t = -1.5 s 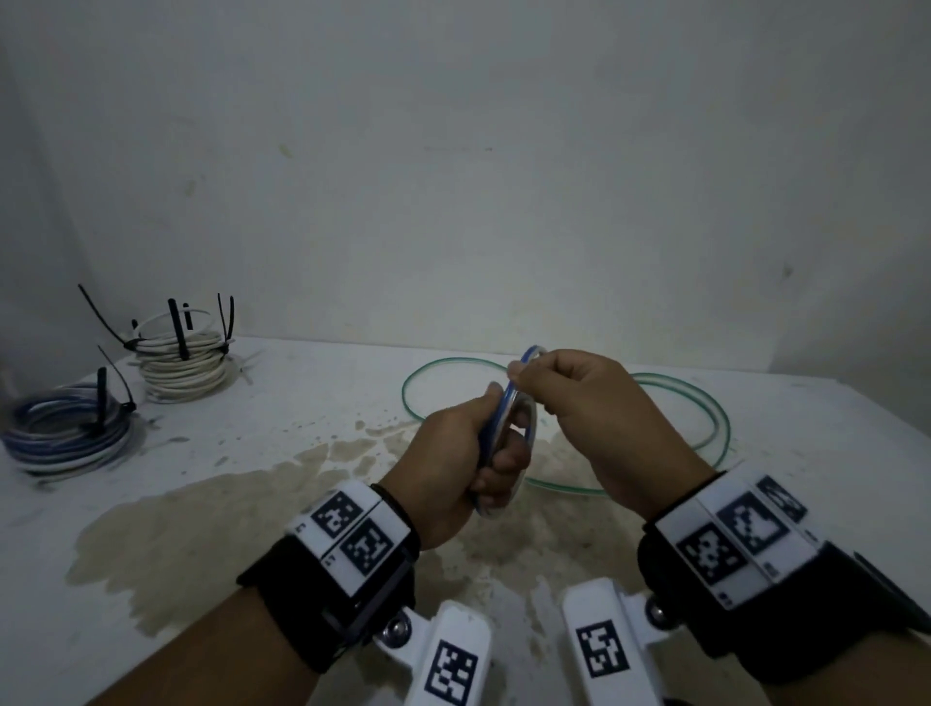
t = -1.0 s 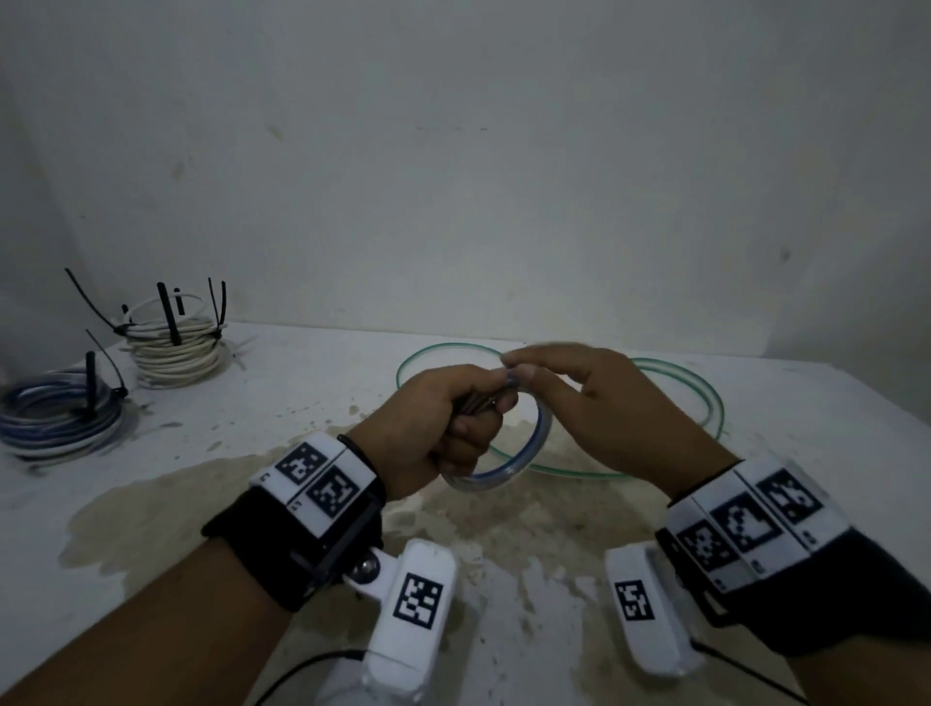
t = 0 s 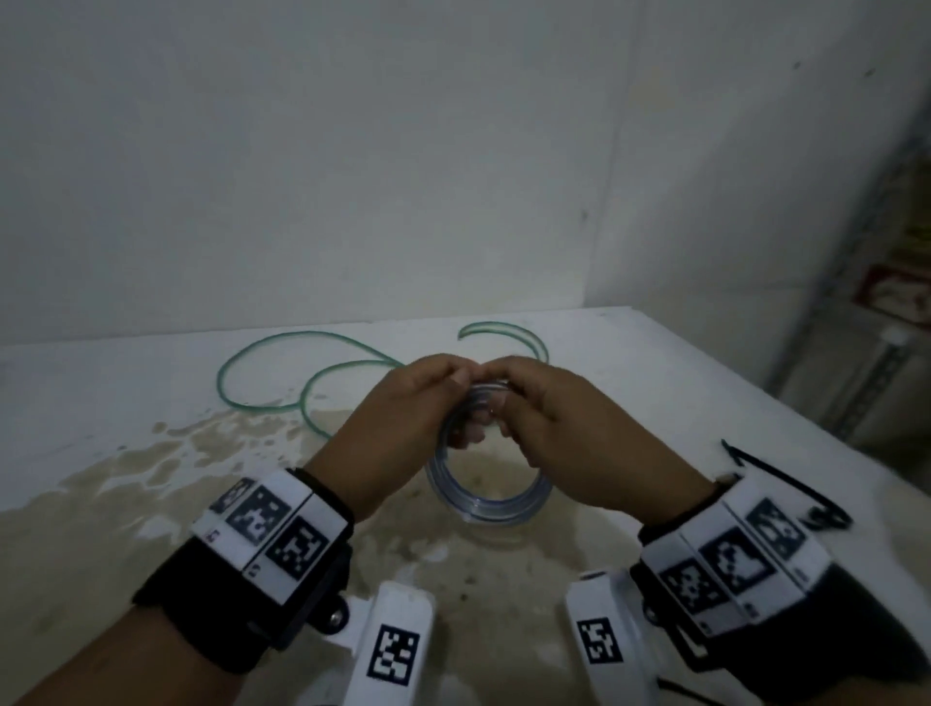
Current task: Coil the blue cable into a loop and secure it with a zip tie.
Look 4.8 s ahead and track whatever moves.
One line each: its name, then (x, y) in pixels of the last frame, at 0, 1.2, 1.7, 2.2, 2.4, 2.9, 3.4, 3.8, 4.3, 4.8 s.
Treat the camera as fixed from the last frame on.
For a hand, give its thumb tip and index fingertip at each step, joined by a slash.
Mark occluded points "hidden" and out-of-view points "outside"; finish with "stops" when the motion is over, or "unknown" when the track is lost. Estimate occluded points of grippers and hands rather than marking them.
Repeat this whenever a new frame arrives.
blue cable: (490, 459) (481, 462) (413, 418) (400, 433) (395, 448) (395, 466) (404, 476) (402, 475) (411, 471) (422, 470)
black zip tie: (786, 483) (595, 424) (405, 422) (330, 376) (333, 378) (357, 403) (380, 399) (386, 403) (387, 402) (400, 390)
left hand: (462, 368)/(492, 392) (427, 417)/(455, 398) (370, 396)/(380, 394) (366, 395)/(385, 378) (361, 397)/(372, 359) (369, 397)/(386, 367) (387, 402)/(415, 377) (388, 406)/(417, 374) (393, 400)/(413, 420) (399, 397)/(429, 405)
right hand: (493, 386)/(475, 390) (614, 432)/(619, 439) (454, 402)/(454, 415) (392, 399)/(382, 389) (390, 396)/(376, 390) (403, 382)/(396, 362) (415, 368)/(406, 354) (413, 383)/(405, 370) (417, 371)/(415, 377) (422, 371)/(433, 400)

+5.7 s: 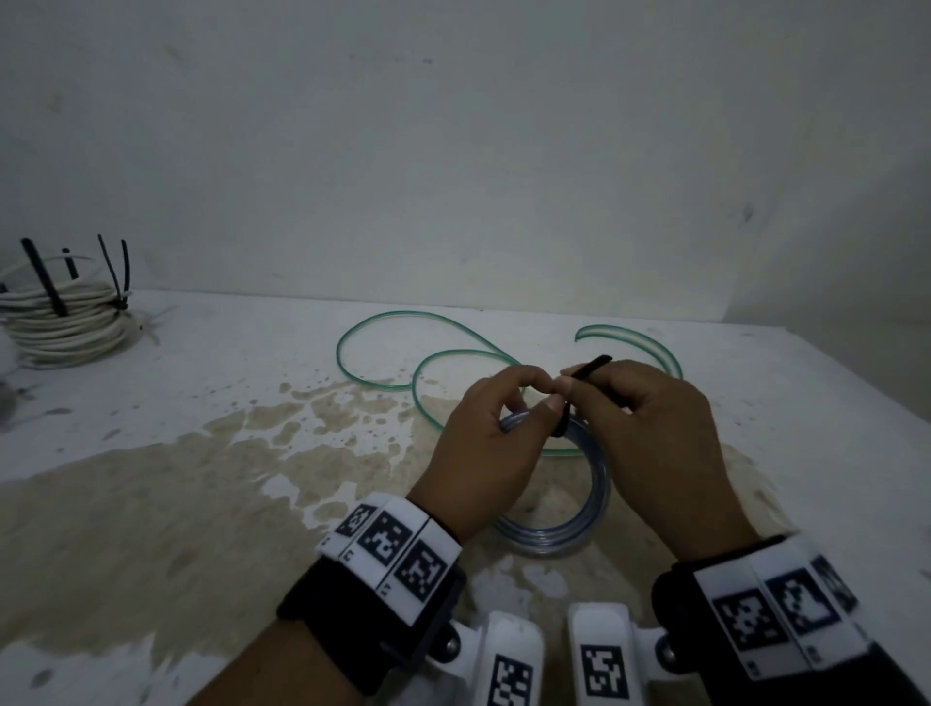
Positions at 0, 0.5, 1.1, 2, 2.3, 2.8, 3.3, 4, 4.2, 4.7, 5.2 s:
blue cable: (551, 485) (551, 479) (555, 475) (560, 488) (550, 480) (309, 545) outside outside outside outside outside
black zip tie: (572, 390) (571, 386) (576, 384) (584, 381) (543, 372) (235, 413) outside outside outside outside outside
left hand: (559, 393)/(563, 391) (557, 402)/(562, 390) (558, 404)/(566, 397) (551, 402)/(562, 402) (512, 404)/(536, 407) (293, 443)/(310, 414) outside outside outside outside outside
right hand: (563, 380)/(555, 396) (567, 386)/(554, 396) (558, 393)/(554, 395) (565, 387)/(558, 381) (537, 392)/(526, 383) (301, 436)/(303, 427) outside (117, 363)/(101, 388) (155, 373)/(135, 395) (157, 379)/(142, 408) (158, 379)/(141, 408)

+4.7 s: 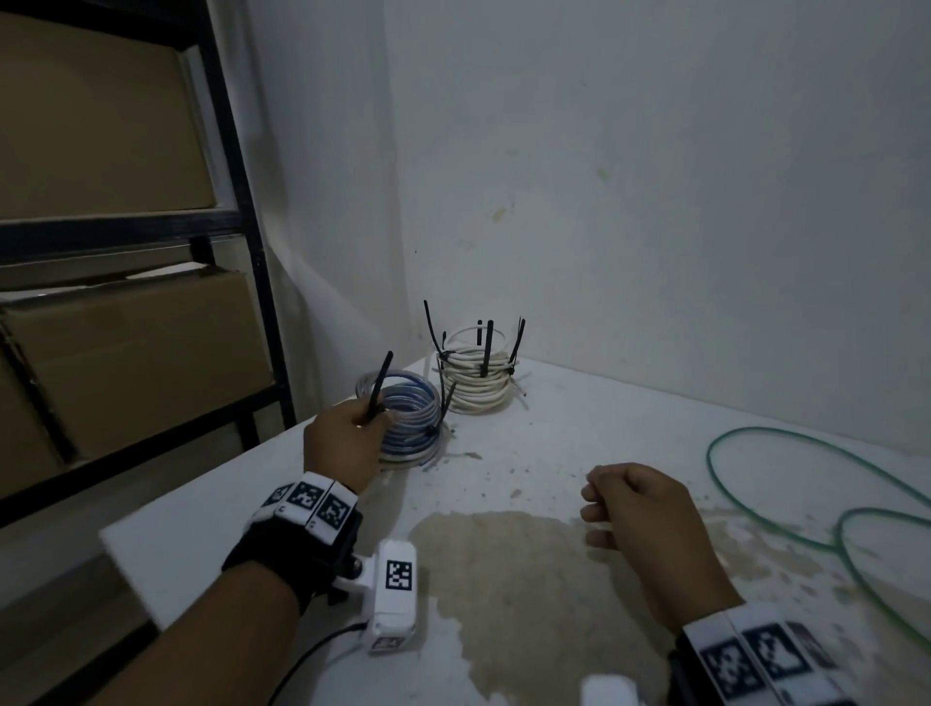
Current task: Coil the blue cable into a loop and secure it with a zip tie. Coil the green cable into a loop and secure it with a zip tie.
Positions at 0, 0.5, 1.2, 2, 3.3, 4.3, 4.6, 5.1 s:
blue cable: (399, 399) (406, 401) (414, 404) (693, 516) stops
black zip tie: (378, 387) (388, 403) (384, 401) (504, 423) stops
green cable: (876, 560) (876, 560) (876, 560) (876, 560) outside outside outside outside
left hand: (394, 407)/(392, 401) (409, 423)/(402, 426) (428, 425)/(386, 384) outside outside outside outside outside
right hand: (594, 470)/(580, 494) (594, 470)/(580, 494) (598, 473)/(585, 488) outside outside outside outside outside

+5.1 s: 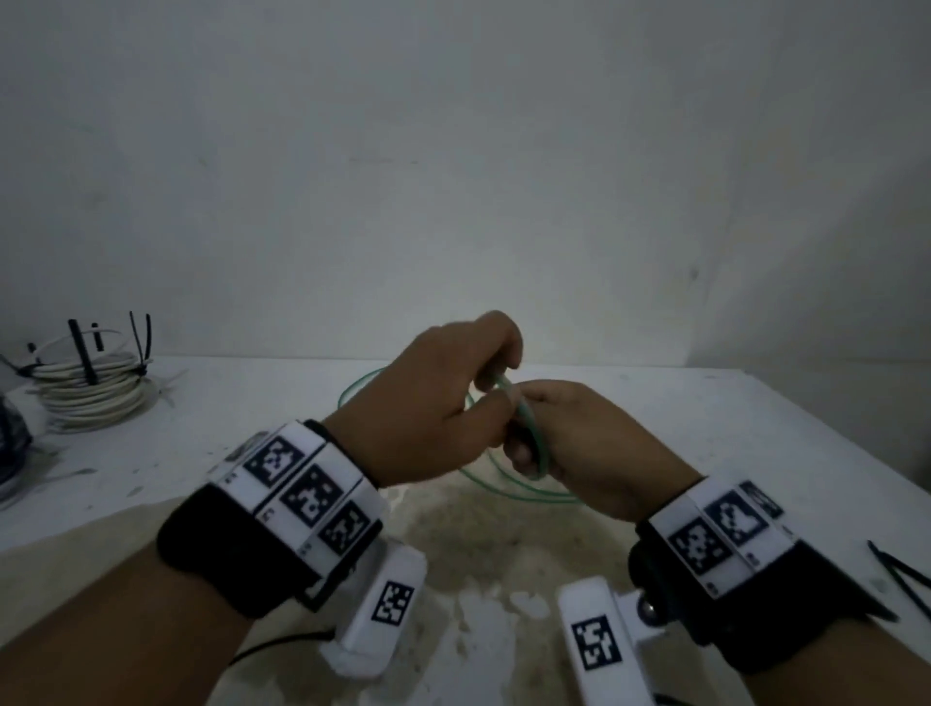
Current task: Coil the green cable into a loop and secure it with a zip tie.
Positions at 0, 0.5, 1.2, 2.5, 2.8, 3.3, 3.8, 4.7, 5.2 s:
green cable: (524, 437) (482, 440) (477, 447) (542, 328) (513, 377) (518, 407) (505, 415) stops
left hand: (514, 381)/(511, 374) (476, 350)/(474, 359) (460, 353)/(456, 366) (472, 448)/(474, 432) (436, 364)/(450, 397) (495, 430)/(505, 441) (495, 404)/(507, 409) (483, 394)/(487, 396) (500, 415)/(499, 417)
right hand: (500, 392)/(498, 431) (500, 373)/(449, 402) (518, 386)/(481, 404) (657, 292)/(642, 276) (621, 338)/(605, 332) (561, 376)/(553, 366) (512, 399)/(490, 405) (484, 427)/(469, 458) (493, 412)/(463, 436)

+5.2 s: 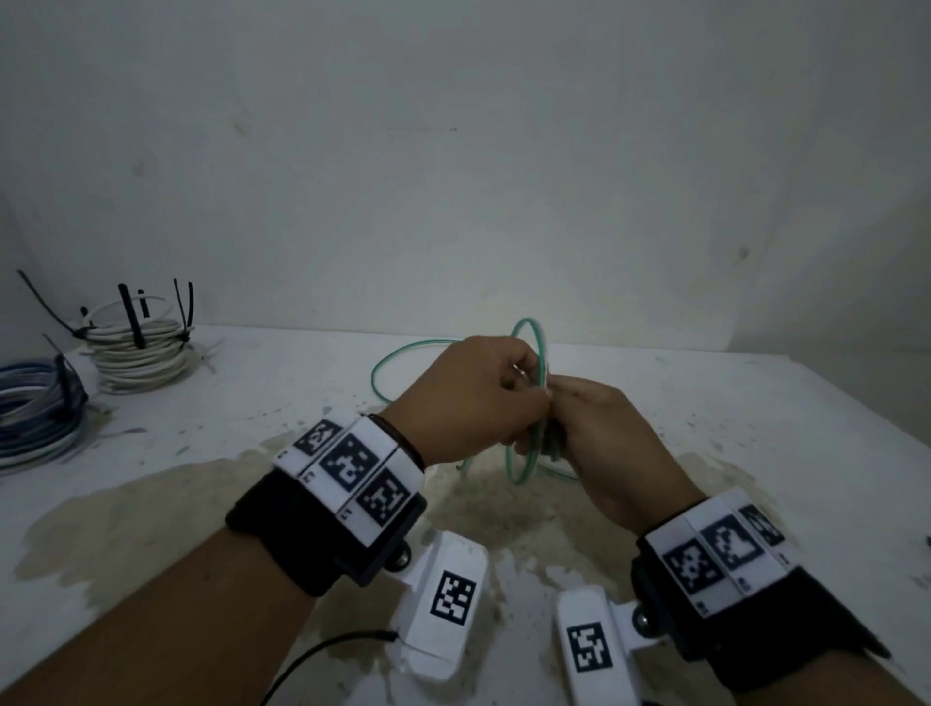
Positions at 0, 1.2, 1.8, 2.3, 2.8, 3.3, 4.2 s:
green cable: (531, 402) (537, 410) (516, 425) (539, 424) (553, 359) (471, 296) (477, 404)
left hand: (546, 388)/(544, 390) (548, 388)/(551, 390) (504, 341)/(506, 353) (516, 328)/(507, 326) (516, 304)/(544, 341) (422, 247)/(447, 263) (445, 344)/(471, 376)
right hand: (536, 386)/(506, 409) (537, 392)/(509, 402) (533, 408)/(506, 434) (549, 375)/(518, 405) (574, 291)/(562, 296) (462, 444)/(470, 464) (565, 366)/(588, 339)

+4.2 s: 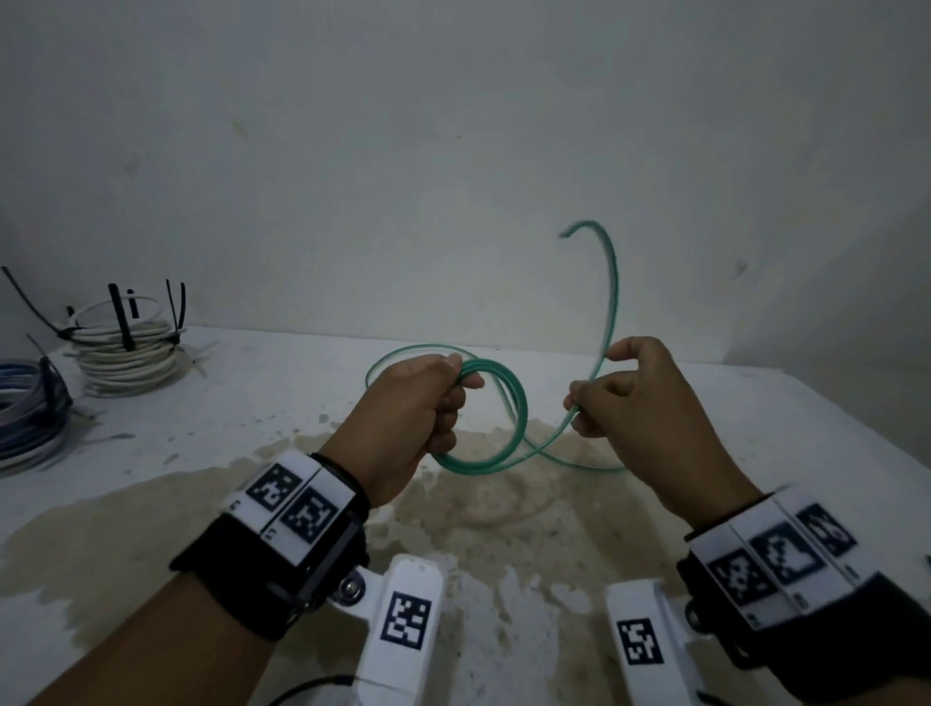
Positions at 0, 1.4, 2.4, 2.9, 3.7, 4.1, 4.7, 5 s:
green cable: (483, 416) (572, 442) (661, 492) (665, 522) (597, 478) (539, 441) (543, 451) (545, 454)
black zip tie: hidden hidden outside (911, 547) (720, 430) (610, 433) (557, 426) (560, 416)
left hand: (452, 354)/(479, 388) (532, 356)/(550, 371) (636, 416)/(662, 437) (618, 464)/(640, 473) (555, 442)/(575, 433) (511, 418)/(516, 402) (520, 425)/(531, 418) (520, 424)/(545, 416)
right hand: (573, 379)/(597, 352) (591, 387)/(573, 366) (712, 451)/(684, 422) (916, 554)/outside (743, 426)/(732, 440) (627, 446)/(621, 480) (563, 452)/(546, 460) (568, 415)/(543, 439)

